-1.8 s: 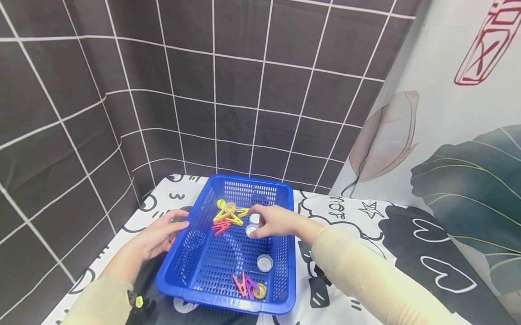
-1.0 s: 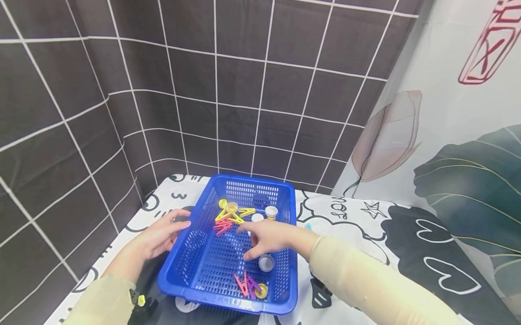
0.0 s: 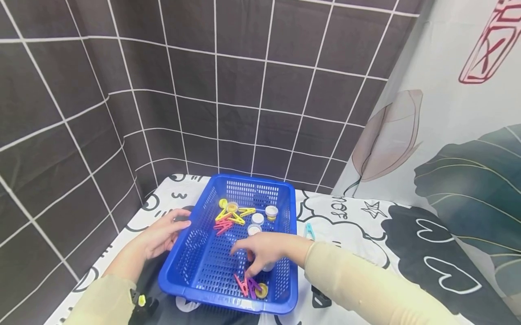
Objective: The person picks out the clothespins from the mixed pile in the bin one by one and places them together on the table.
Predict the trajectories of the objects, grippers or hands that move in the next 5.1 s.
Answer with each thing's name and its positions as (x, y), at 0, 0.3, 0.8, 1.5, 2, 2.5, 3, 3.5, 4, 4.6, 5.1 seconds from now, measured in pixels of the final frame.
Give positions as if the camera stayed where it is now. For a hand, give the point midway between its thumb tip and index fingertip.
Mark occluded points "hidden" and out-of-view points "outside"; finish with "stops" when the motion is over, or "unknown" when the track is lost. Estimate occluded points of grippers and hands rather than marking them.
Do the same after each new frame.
red clothespin: (243, 285) (243, 285) (243, 285) (243, 285) (243, 285) (243, 285) (243, 285) (240, 281) (241, 269) (247, 253) (253, 246)
right hand: (241, 267) (239, 275) (238, 281) (239, 285) (241, 284) (240, 289) (242, 289) (239, 285) (240, 273) (246, 255) (252, 247)

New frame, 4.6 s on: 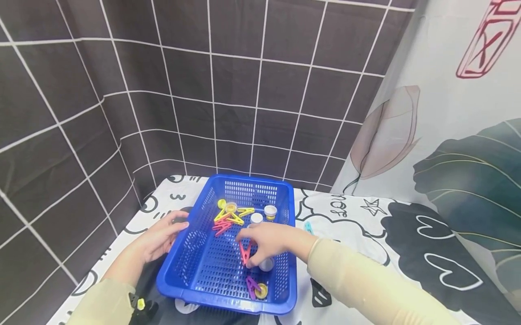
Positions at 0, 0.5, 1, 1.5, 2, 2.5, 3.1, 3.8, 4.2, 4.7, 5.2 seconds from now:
red clothespin: (245, 254) (251, 246) (264, 238) (279, 229) (294, 223) (312, 222) (326, 222) (333, 225) (334, 226) (332, 230) (332, 233)
right hand: (245, 255) (251, 247) (264, 237) (279, 229) (295, 224) (314, 224) (328, 223) (334, 226) (336, 229) (337, 231) (338, 236)

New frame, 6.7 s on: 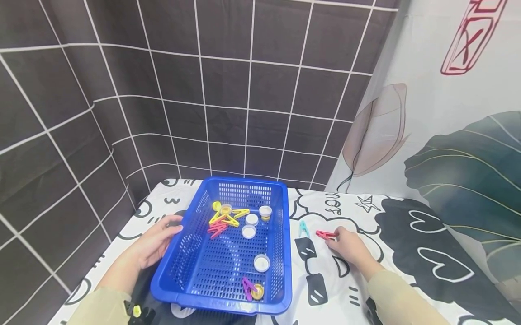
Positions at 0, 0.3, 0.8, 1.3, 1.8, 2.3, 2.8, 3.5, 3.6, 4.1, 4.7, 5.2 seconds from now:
right hand: (336, 240) (336, 243) (336, 243) (335, 243) (334, 242) (333, 242) (330, 243) (331, 244) (331, 243) (331, 227) (318, 210) (308, 205)

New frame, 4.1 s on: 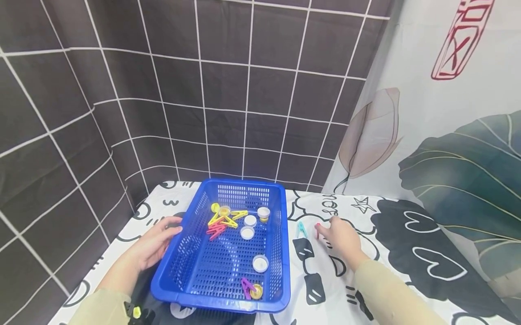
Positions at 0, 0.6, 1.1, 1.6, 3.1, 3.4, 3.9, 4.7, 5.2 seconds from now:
right hand: (328, 227) (316, 210) (306, 206) (297, 206) (262, 222) (259, 226) (255, 239) (249, 256) (246, 267)

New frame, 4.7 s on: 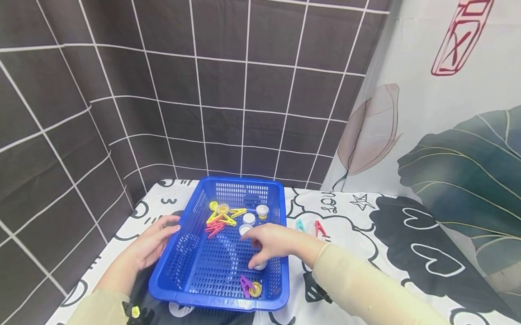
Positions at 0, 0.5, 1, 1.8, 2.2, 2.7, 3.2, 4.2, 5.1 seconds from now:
purple clothespin: (245, 285) (245, 285) (245, 285) (245, 285) (245, 285) (244, 285) (243, 284) (236, 272) (242, 252)
right hand: (247, 255) (244, 266) (245, 274) (248, 283) (250, 286) (250, 289) (249, 289) (242, 274) (247, 255)

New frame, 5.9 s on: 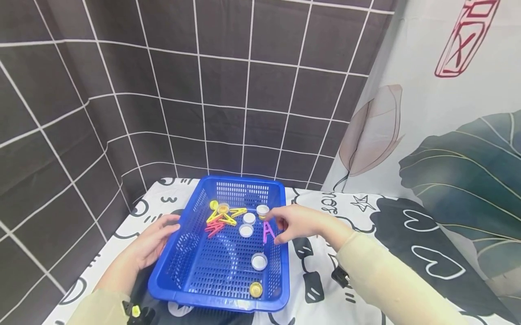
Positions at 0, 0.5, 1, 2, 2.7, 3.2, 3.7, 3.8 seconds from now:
purple clothespin: (267, 231) (283, 226) (302, 226) (338, 231) (343, 232) (338, 228) stops
right hand: (273, 234) (290, 231) (309, 230) (345, 234) (349, 235) (344, 232) stops

